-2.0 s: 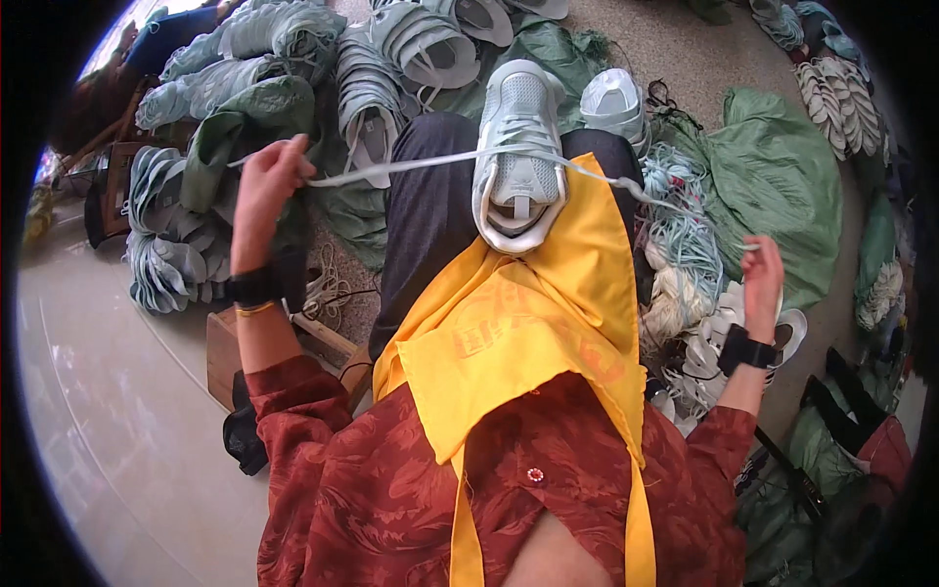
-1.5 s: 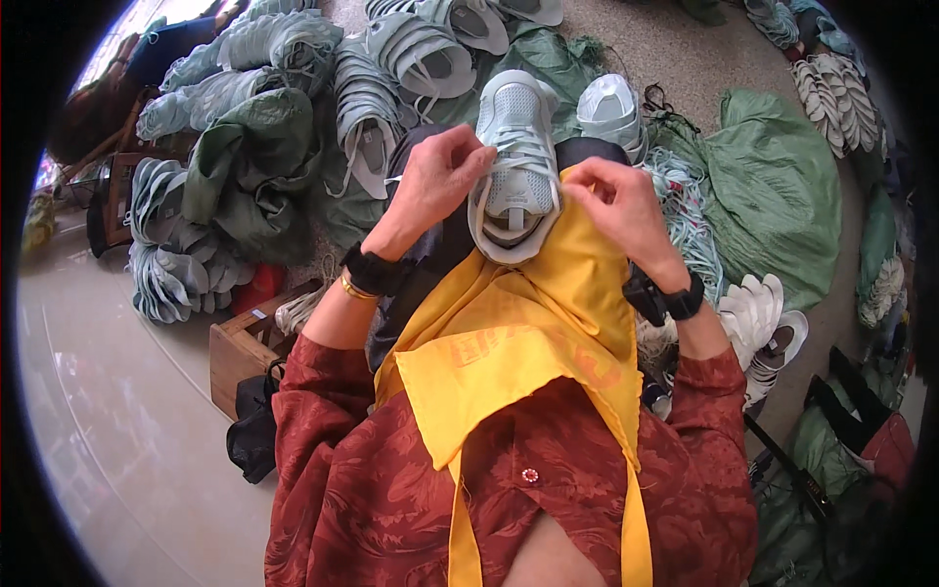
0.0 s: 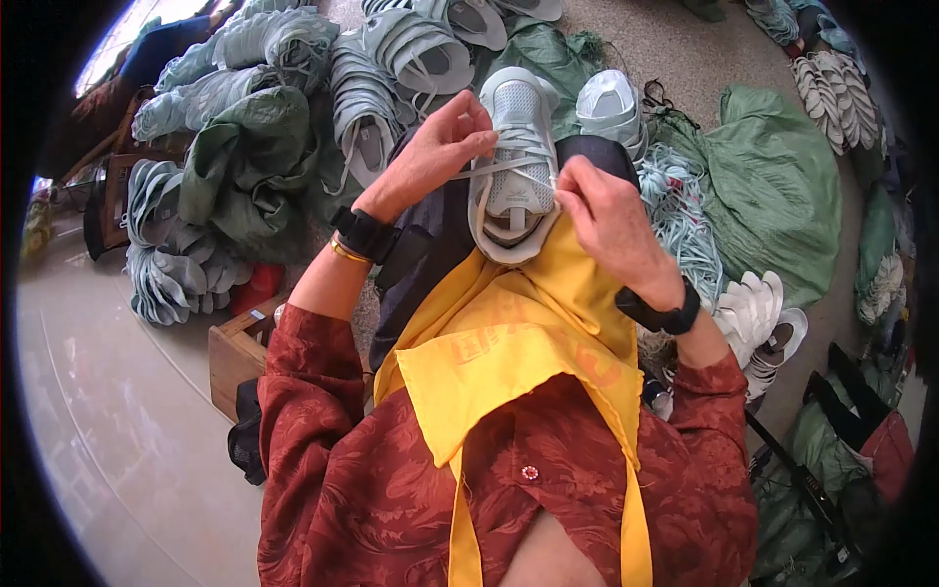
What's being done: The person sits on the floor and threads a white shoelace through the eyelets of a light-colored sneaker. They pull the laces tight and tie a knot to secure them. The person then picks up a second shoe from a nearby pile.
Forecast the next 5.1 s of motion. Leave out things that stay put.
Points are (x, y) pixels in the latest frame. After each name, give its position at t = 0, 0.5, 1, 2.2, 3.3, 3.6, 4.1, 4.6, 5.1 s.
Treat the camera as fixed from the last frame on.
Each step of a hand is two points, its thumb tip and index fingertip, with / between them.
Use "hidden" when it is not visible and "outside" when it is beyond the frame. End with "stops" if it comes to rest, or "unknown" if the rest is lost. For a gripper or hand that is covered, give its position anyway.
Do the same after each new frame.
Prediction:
white shoelace: (514, 161) (517, 158) (510, 163) (520, 164) (533, 160) (529, 165) (516, 164) (496, 160) (513, 151)
left hand: (495, 135)/(488, 133) (491, 171)/(478, 167) (483, 172)/(466, 168) (501, 170)/(500, 150) (523, 165)/(520, 161) (510, 162)/(505, 156) (430, 136)/(420, 138) (380, 136)/(368, 146) (500, 200)/(499, 192)
right hand: (558, 195)/(571, 189) (560, 161)/(571, 153) (548, 195)/(559, 188) (564, 190)/(568, 182) (539, 166)/(530, 166) (558, 183)/(552, 184) (656, 231)/(650, 226) (601, 215)/(599, 214) (531, 197)/(532, 190)

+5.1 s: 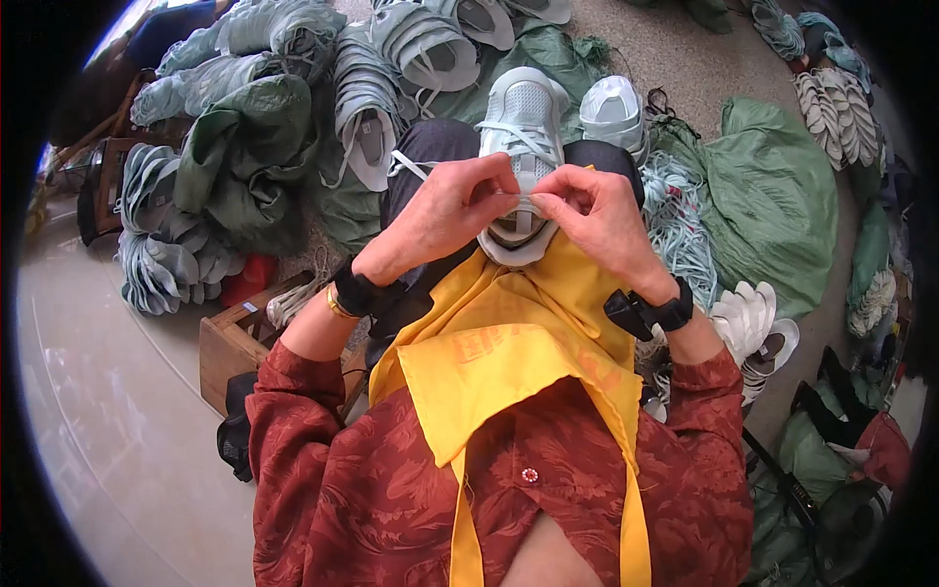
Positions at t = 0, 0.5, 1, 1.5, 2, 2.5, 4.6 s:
left hand: (509, 201)/(508, 192) (509, 185)/(496, 185) (511, 179)/(491, 184) (515, 174)/(501, 170) (516, 171)/(506, 170) (521, 169)/(510, 167) (508, 163)/(502, 163)
right hand: (539, 200)/(541, 193) (534, 222)/(530, 213) (542, 213)/(541, 208) (547, 214)/(547, 209) (547, 211)/(549, 205) (549, 179)/(551, 166) (539, 163)/(540, 159)

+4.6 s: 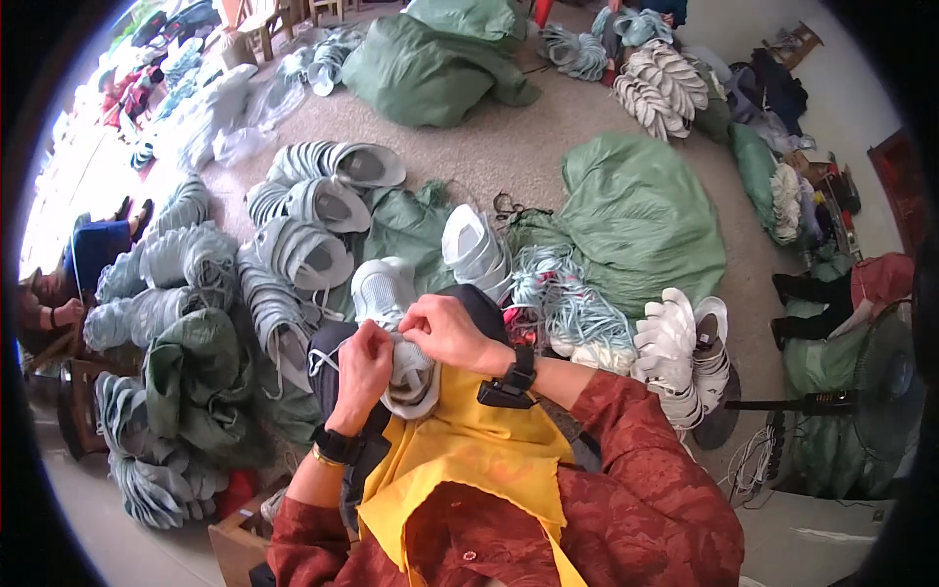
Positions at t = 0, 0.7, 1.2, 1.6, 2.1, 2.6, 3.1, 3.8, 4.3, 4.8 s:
white shoelace: (392, 326) (407, 326) (414, 315) (416, 324) (401, 329) (405, 328) (408, 325) (414, 324) (410, 327) (399, 331)
left hand: (386, 339)/(382, 341) (379, 341)/(373, 341) (378, 332)/(372, 334) (376, 323)/(373, 329) (353, 310)/(351, 314) (368, 318)/(362, 312) (374, 330)/(371, 328) (377, 329)/(369, 316) (375, 324)/(372, 315) (381, 352)/(377, 340)
right hand: (407, 329)/(407, 325) (445, 315)/(444, 318) (469, 267)/(454, 274) (585, 248)/(573, 247) (597, 242)/(587, 240) (611, 251)/(599, 248) (621, 245)/(611, 242) (668, 237)/(659, 235) (503, 293)/(498, 284) (450, 357)/(448, 350)

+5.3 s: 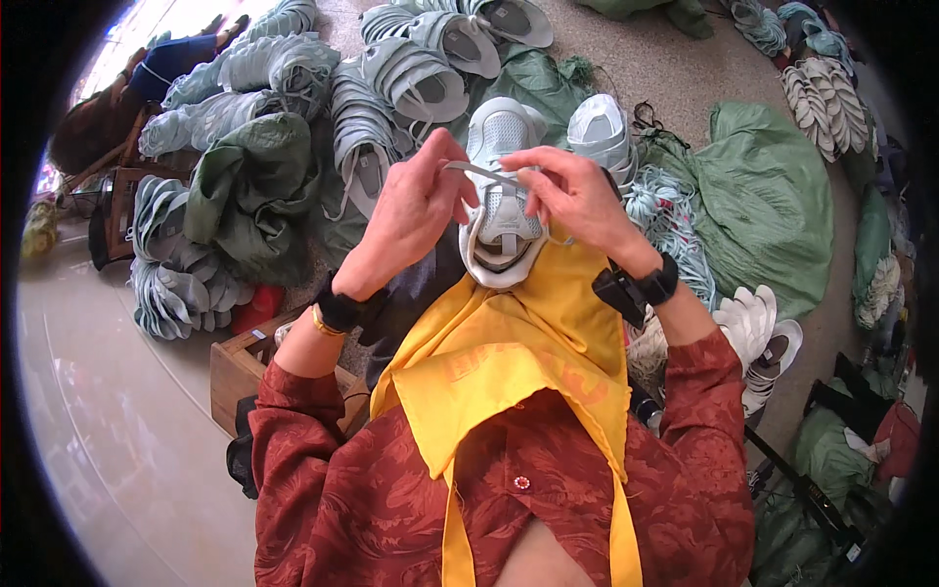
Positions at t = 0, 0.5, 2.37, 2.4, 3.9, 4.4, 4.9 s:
left hand: (463, 172)/(467, 165) (482, 175)/(474, 177) (492, 196)/(488, 188) (492, 195)/(488, 187) (360, 199)/(352, 206) (258, 272)/(250, 274) (450, 210)/(446, 194)
right hand: (519, 176)/(509, 174) (554, 212)/(568, 222) (536, 195)/(542, 192) (536, 195)/(542, 192) (562, 179)/(565, 177) (537, 204)/(543, 190) (555, 201)/(561, 196)

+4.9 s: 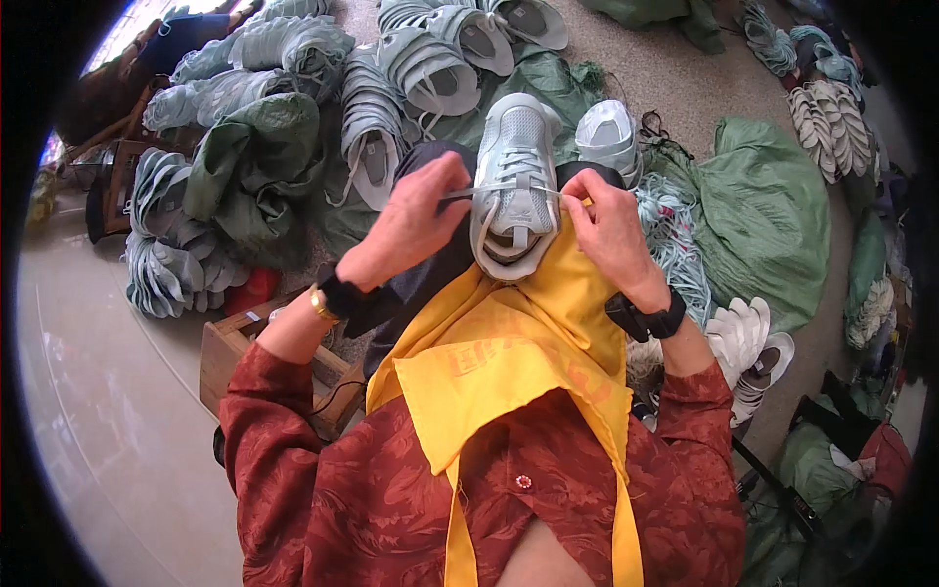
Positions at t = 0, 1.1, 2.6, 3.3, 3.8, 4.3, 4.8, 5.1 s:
left hand: (462, 200)/(460, 183) (336, 225)/(330, 220) (309, 169)/(304, 174) (460, 187)/(449, 190) (473, 187)/(464, 189) (478, 188)/(470, 189) (485, 191)/(471, 189) (486, 191)/(473, 186)
right hand: (567, 198)/(573, 194) (705, 229)/(702, 222) (707, 184)/(699, 180) (565, 189)/(571, 188) (557, 196)/(567, 194) (559, 196)/(564, 197) (560, 197)/(578, 192) (552, 207)/(565, 193)

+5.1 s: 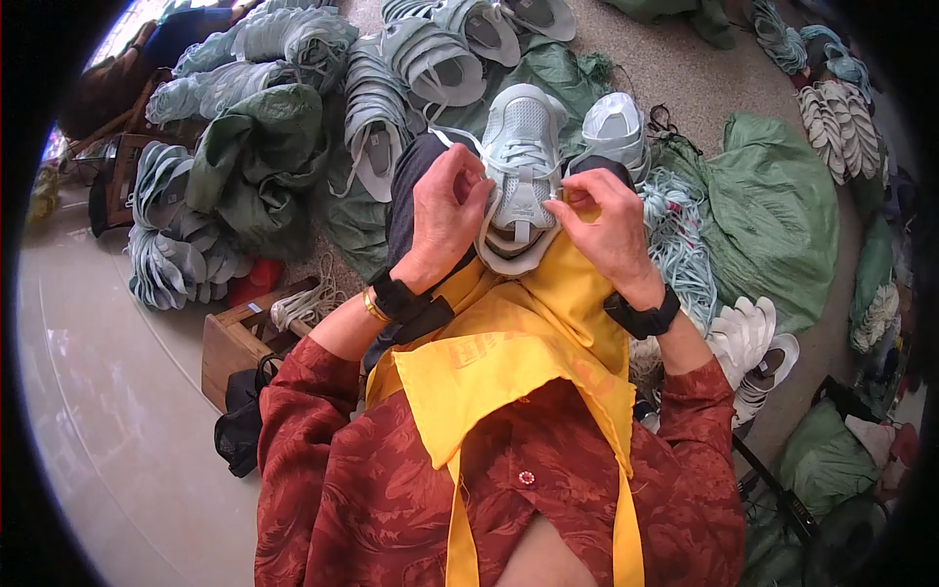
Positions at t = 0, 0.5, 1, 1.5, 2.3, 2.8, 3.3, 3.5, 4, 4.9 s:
light-colored sneaker upper: (521, 179) (523, 175) (524, 174) (525, 154) (522, 179) stops
white shoelace: (521, 163) (520, 164) (519, 162) (506, 153) (533, 182) (538, 154) (563, 175) (526, 191) (518, 186) (520, 181)
left hand: (489, 183)/(476, 178) (497, 203)/(485, 187) (489, 202)/(488, 180) (495, 192)/(491, 177) (481, 193)/(471, 183) (501, 169)/(494, 161) (507, 172)/(498, 176) (461, 178)/(450, 193) (444, 184)/(425, 182) (473, 159)/(466, 153)
right hand: (557, 200)/(570, 186) (565, 198)/(566, 181) (559, 199)/(558, 191) (512, 187)/(512, 178) (688, 204)/(683, 204) (605, 111)/(581, 115) (709, 137)/(686, 159) (696, 214)/(690, 232) (616, 214)/(622, 205) (559, 176)/(559, 175)

